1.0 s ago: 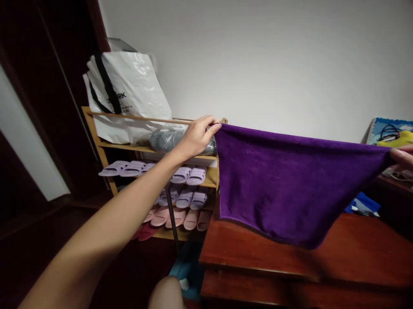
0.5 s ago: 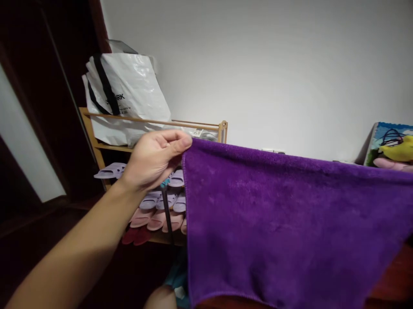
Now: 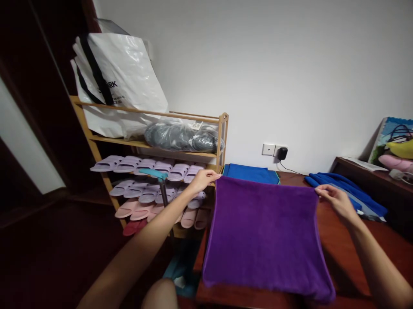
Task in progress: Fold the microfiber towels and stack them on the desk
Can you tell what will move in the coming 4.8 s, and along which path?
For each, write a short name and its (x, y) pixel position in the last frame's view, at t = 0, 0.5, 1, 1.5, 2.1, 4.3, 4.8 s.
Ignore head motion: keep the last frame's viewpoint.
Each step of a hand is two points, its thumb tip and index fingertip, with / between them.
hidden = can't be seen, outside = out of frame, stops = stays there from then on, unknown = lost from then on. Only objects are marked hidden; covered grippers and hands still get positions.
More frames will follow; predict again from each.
purple microfiber towel: (266, 236) (262, 231) (257, 231) (257, 232) (262, 226) (267, 238) (267, 237)
left hand: (222, 175)/(217, 181) (228, 177)/(225, 181) (246, 189)/(246, 182) (246, 196)/(243, 187) (248, 248)/(253, 221) (238, 277)/(249, 242) (237, 278)/(248, 243)
right hand: (317, 190)/(317, 192) (294, 188)/(295, 191) (269, 190)/(270, 184) (269, 200)/(271, 191) (276, 234)/(272, 215) (326, 285)/outside (335, 293)/(323, 278)

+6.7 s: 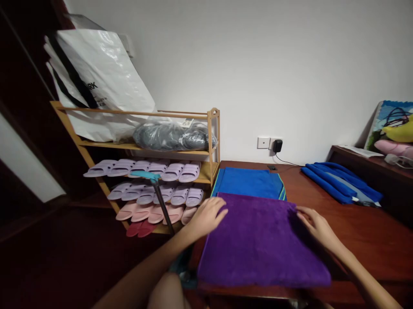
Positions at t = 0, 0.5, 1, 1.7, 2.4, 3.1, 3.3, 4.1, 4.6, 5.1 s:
purple microfiber towel: (259, 240) (258, 239) (244, 238) (253, 235) (262, 191) (252, 193) (250, 196) (249, 198) (249, 187) (250, 181)
left hand: (227, 213)/(228, 207) (227, 195)/(221, 194) (212, 193)/(209, 197) (207, 177)/(205, 178) (209, 141)/(209, 143) (225, 148)/(225, 150) (228, 154)/(228, 156) (238, 177)/(235, 170) (241, 201)/(242, 189) (242, 193)/(242, 184)
right hand: (298, 219)/(294, 213) (287, 202)/(285, 201) (278, 202)/(278, 202) (307, 194)/(307, 195) (326, 152)/(325, 152) (284, 155)/(283, 158) (278, 161)/(279, 163) (262, 178)/(267, 174) (256, 196)/(258, 187) (256, 192)/(259, 184)

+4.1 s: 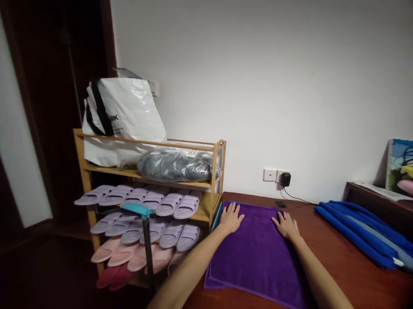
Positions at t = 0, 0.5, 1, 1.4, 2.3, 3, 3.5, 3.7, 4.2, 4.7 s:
purple microfiber towel: (256, 245) (257, 230) (258, 222) stops
blue microfiber towel: (361, 231) (361, 231) (361, 231) (361, 231) (376, 238) outside outside outside outside outside
left hand: (244, 216)/(240, 206) (248, 254)/(249, 235) (249, 239)/(248, 225) (248, 234)/(248, 221) (248, 234)/(248, 221) (266, 267)/(272, 248) outside outside outside outside
right hand: (272, 219)/(278, 212) (266, 246)/(268, 232) (265, 239)/(269, 227) (312, 231)/(312, 222) (377, 232)/(377, 233) outside/(353, 298) outside outside outside outside

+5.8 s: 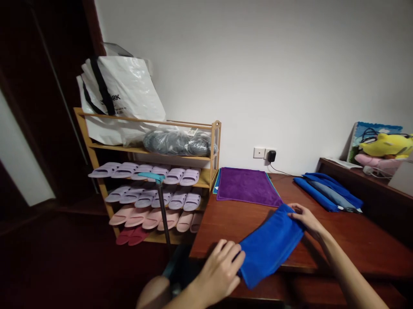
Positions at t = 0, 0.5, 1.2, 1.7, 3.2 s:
blue microfiber towel: (271, 245) (278, 240) (278, 240) (275, 235) (262, 234)
left hand: (238, 275)/(246, 258) (299, 299)/(287, 258) (294, 252)/(286, 239) (291, 229)/(284, 221) (230, 213)/(231, 205)
right hand: (287, 214)/(287, 209) (282, 204)/(282, 205) (288, 230)/(288, 228) (288, 231)/(284, 226) (290, 236)/(286, 226)

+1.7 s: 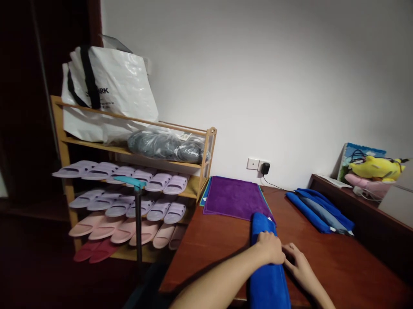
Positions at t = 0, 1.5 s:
blue microfiber towel: (267, 262) (253, 261)
left hand: (285, 256)/(278, 244) (218, 233)/(220, 223)

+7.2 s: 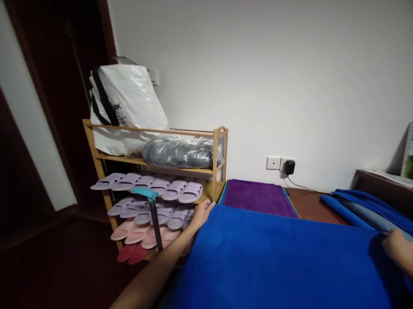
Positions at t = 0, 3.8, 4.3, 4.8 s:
blue microfiber towel: (290, 266) (314, 296) (318, 299) (338, 287)
left hand: (215, 203)/(210, 209) (305, 216)/(302, 215) (298, 175)/(296, 173) (252, 146)/(253, 146)

